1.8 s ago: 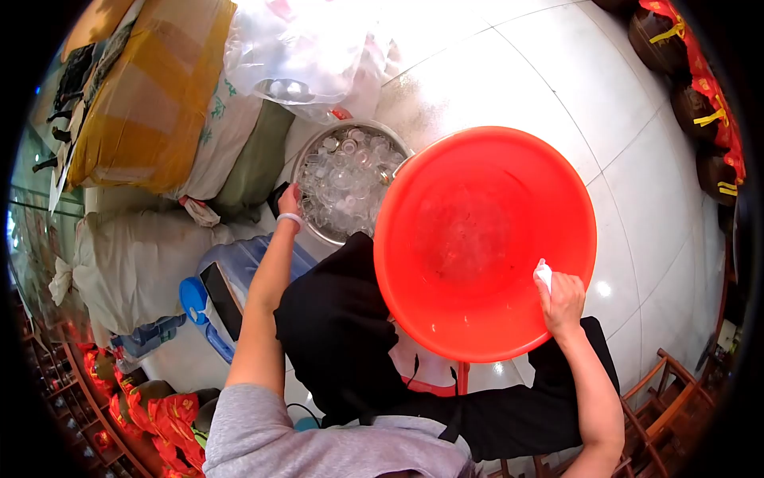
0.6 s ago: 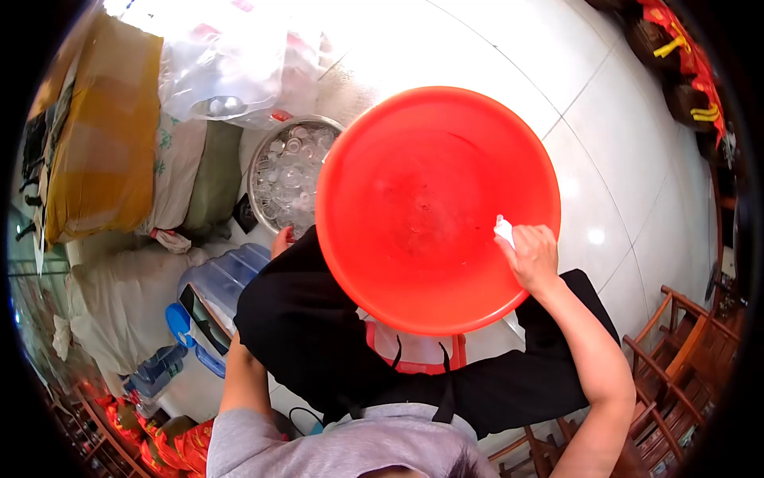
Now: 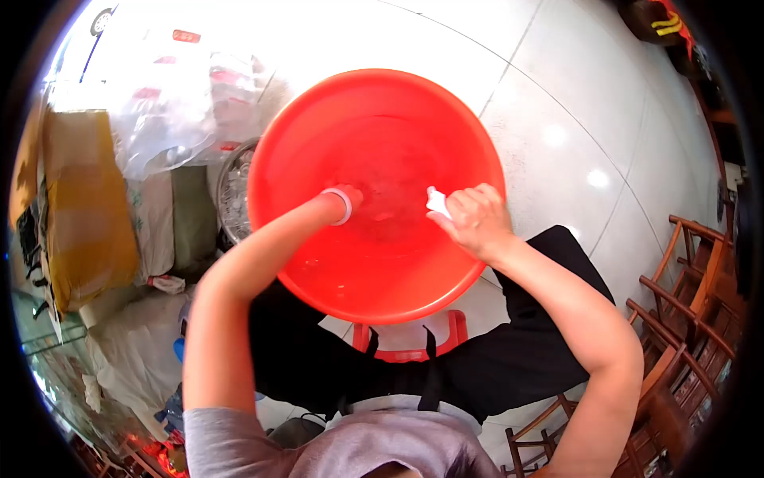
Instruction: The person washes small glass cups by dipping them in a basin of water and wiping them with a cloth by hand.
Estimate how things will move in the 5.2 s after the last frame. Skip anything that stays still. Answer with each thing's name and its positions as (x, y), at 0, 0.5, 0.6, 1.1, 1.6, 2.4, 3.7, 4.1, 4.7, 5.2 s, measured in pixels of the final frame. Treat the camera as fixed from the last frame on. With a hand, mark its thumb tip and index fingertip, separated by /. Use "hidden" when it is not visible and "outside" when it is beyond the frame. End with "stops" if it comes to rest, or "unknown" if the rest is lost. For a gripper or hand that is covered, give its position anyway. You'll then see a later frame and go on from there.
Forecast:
white cloth: (437, 202) (436, 203) (436, 202) (436, 202) (449, 181) (396, 193) hidden hidden (382, 192) (393, 205)
small clear glass cup: hidden hidden hidden hidden (392, 224) (394, 259) (299, 218) (289, 222) (318, 233) (366, 262)
small clear glass cup: hidden hidden hidden hidden (417, 198) hidden hidden hidden (398, 210) (377, 222)
left hand: (349, 207)/(351, 205) (362, 192)/(361, 178) (368, 196)/(367, 184) (398, 226)/(396, 231) (401, 185)/(423, 202) (402, 216)/(414, 214) (271, 189)/(309, 187) (272, 195)/(290, 200) (322, 219)/(325, 219) (383, 240)/(384, 223)
right hand: (436, 216)/(456, 212) (433, 219)/(455, 215) (435, 220)/(455, 212) (435, 217)/(457, 213) (440, 202)/(455, 192) (413, 198)/(402, 187) (395, 200)/(398, 193) (398, 209)/(396, 195) (395, 178)/(379, 189) (425, 196)/(384, 191)

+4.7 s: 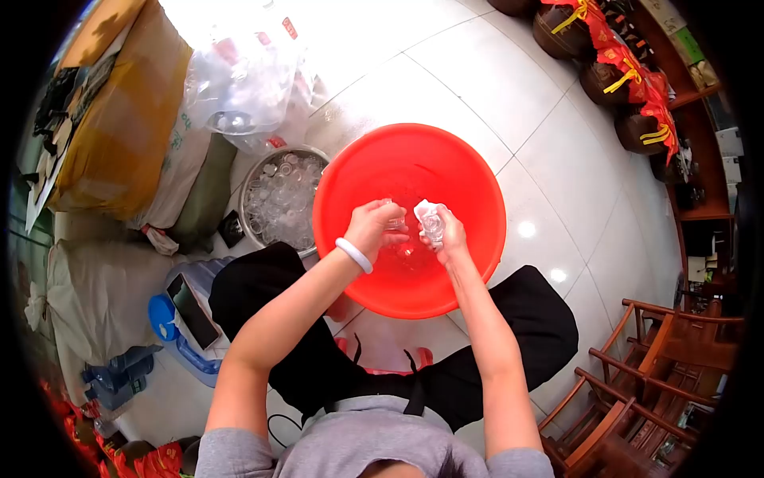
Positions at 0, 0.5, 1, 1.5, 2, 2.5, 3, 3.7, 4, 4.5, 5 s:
white cloth: (426, 214) (445, 218) (443, 217) (455, 217) (457, 229) (454, 250) (434, 232) (456, 228) (440, 236) (456, 234) (472, 232)
small clear glass cup: (393, 220) (417, 251) (424, 244) (429, 243) (424, 255) (428, 265) (426, 263) (422, 260) (416, 265) (416, 257) (415, 249)
small clear glass cup: (433, 229) (433, 226) (438, 234) (443, 234) (446, 222) (452, 231) (415, 217) (444, 220) (443, 222) (440, 226) (438, 230)
left hand: (401, 210)/(401, 212) (439, 235)/(436, 228) (438, 254)/(432, 233) (446, 253)/(444, 230) (441, 228)/(448, 228) (446, 227)/(463, 250) (411, 207)/(425, 212) (436, 213)/(444, 234) (435, 216)/(444, 254) (436, 243)/(426, 247) (428, 211)/(446, 228)
right hand: (439, 207)/(424, 212) (471, 215)/(439, 209) (454, 216)/(439, 209) (454, 221)/(446, 218) (476, 215)/(455, 213) (467, 218)/(455, 224) (421, 241)/(426, 226) (483, 219)/(457, 203) (439, 243)/(442, 223) (442, 223)/(435, 237) (483, 227)/(465, 209)

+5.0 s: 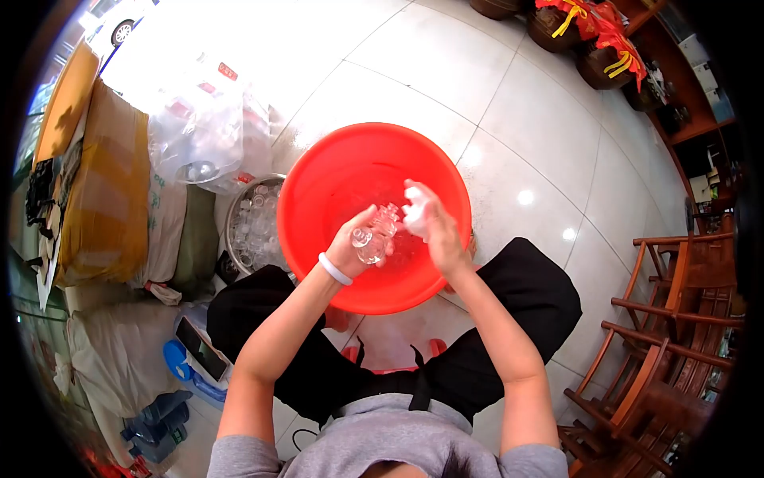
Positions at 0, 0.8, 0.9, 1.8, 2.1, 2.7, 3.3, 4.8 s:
white cloth: (417, 213) (408, 207) (393, 218) (392, 180) (394, 241) (389, 272) (380, 222) (398, 233)
small clear glass cup: (368, 244) (386, 267) (377, 258) (354, 216) (355, 218) (357, 222) (359, 226) hidden
small clear glass cup: (386, 220) (398, 235) (386, 229) (387, 185) hidden hidden hidden hidden
left hand: (371, 205)/(394, 216) (386, 215)/(419, 247) (377, 208)/(409, 237) (358, 191)/(374, 205) (350, 244)/(345, 238) (352, 273)/(351, 260) (366, 244)/(361, 227) (343, 244)/(339, 234)
right hand: (424, 204)/(406, 192) (398, 211)/(395, 218) (385, 227)/(388, 214) (383, 195)/(385, 179) (382, 231)/(387, 220) (385, 270)/(387, 253) (379, 241)/(383, 228) (401, 240)/(407, 224)

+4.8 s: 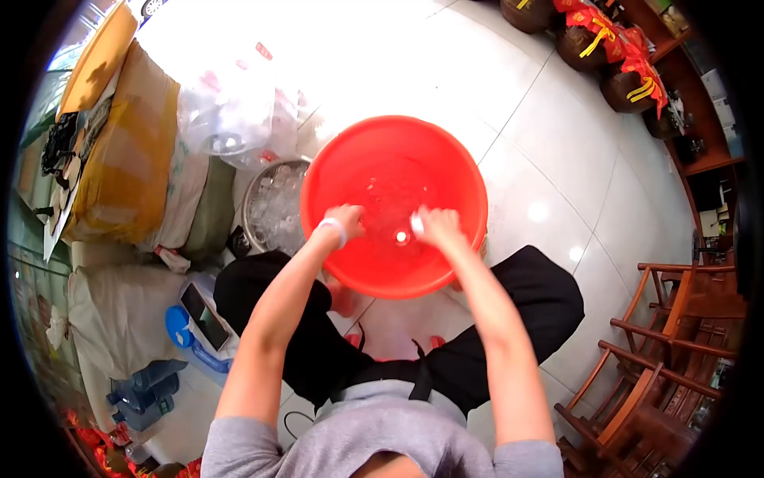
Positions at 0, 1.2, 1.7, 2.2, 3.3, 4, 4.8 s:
white cloth: (417, 223) (401, 208) (423, 227) (411, 225) (411, 201) (391, 196) (382, 215)
small clear glass cup: hidden (385, 238) (378, 218) (376, 232) hidden hidden hidden
small clear glass cup: hidden hidden (416, 199) (395, 216) hidden hidden hidden
left hand: (363, 227)/(360, 218) (381, 190)/(399, 217) (379, 183)/(392, 198) (390, 194)/(403, 206) (298, 214)/(291, 199) (312, 203)/(306, 187) (286, 151)/(285, 143)
right hand: (419, 231)/(425, 216) (394, 218)/(393, 189) (429, 193)/(410, 188) (403, 199)/(401, 183) (402, 199)/(407, 195) (384, 195)/(391, 194) (373, 205)/(374, 203)

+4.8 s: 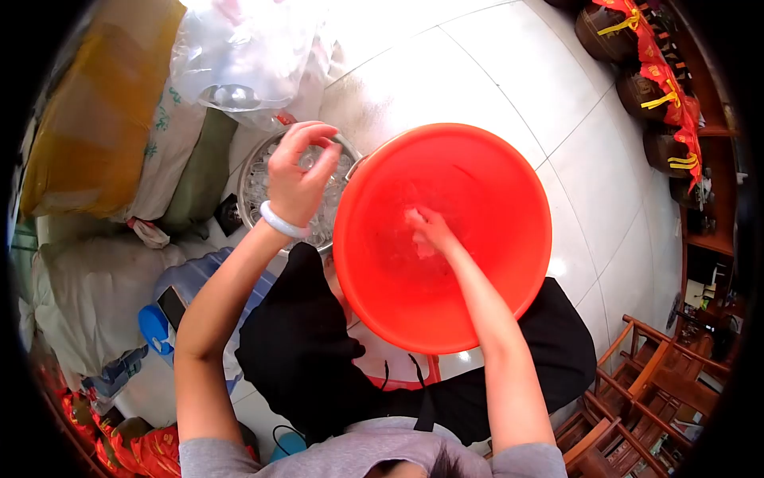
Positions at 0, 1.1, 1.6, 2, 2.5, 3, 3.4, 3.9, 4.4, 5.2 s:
white cloth: (419, 233) (519, 265) (526, 273) (532, 265) (525, 235) (475, 255) (455, 250) hidden hidden hidden
small metal-rimmed tea strainer: (310, 158) (500, 246) (498, 243) (523, 257) (452, 236) (272, 191) (270, 185) hidden hidden hidden
left hand: (333, 150)/(334, 137) (487, 229)/(509, 250) (498, 216)/(514, 237) (514, 234)/(529, 269) (449, 242)/(445, 234) (273, 189)/(271, 178) (268, 187)/(265, 184) (358, 194)/(355, 190) (564, 378)/(570, 364) (564, 454)/(575, 444)
right hand: (412, 220)/(411, 215) (540, 238)/(518, 220) (532, 275)/(529, 264) (541, 233)/(530, 233) (526, 228)/(527, 212) (470, 254)/(473, 250) (457, 255)/(462, 253) (491, 277)/(487, 275) outside/(587, 472) (466, 290)/(459, 284)

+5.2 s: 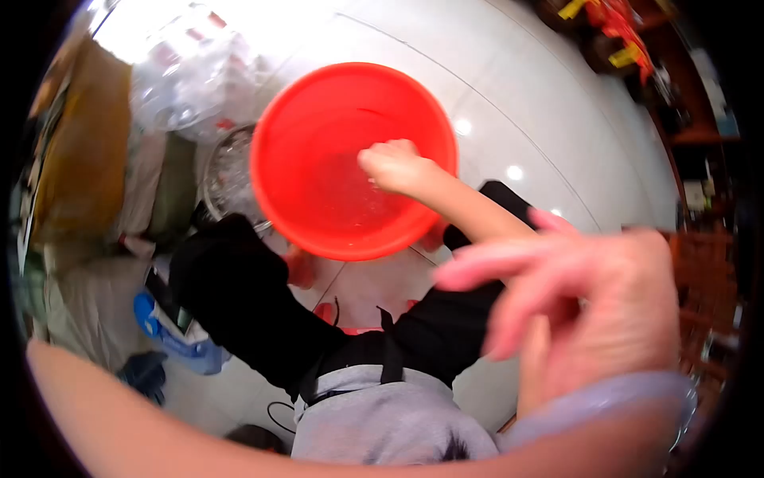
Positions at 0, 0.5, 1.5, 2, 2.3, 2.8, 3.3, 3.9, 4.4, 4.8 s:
white cloth: hidden hidden hidden hidden hidden (360, 161) (360, 97) (346, 84) (348, 118) (358, 94)
small clear glass cup: hidden hidden hidden hidden hidden hidden (326, 113) (343, 109) (343, 127) (340, 116)
left hand: (475, 222)/(479, 200) (425, 246)/(423, 231) (355, 171)/(352, 172) (357, 154)/(349, 143) (349, 165)/(345, 157) (344, 137)/(347, 152) (320, 95)/(333, 100) (336, 106)/(346, 98) (352, 137)/(357, 120) (336, 114)/(336, 101)
right hand: (363, 168)/(359, 168) (369, 162)/(365, 161) (358, 150)/(364, 151) (354, 154)/(361, 156) (347, 167)/(351, 175) (344, 141)/(342, 160) (345, 106)/(347, 110) (359, 71)/(343, 85) (341, 96)/(332, 103) (363, 73)/(355, 78)

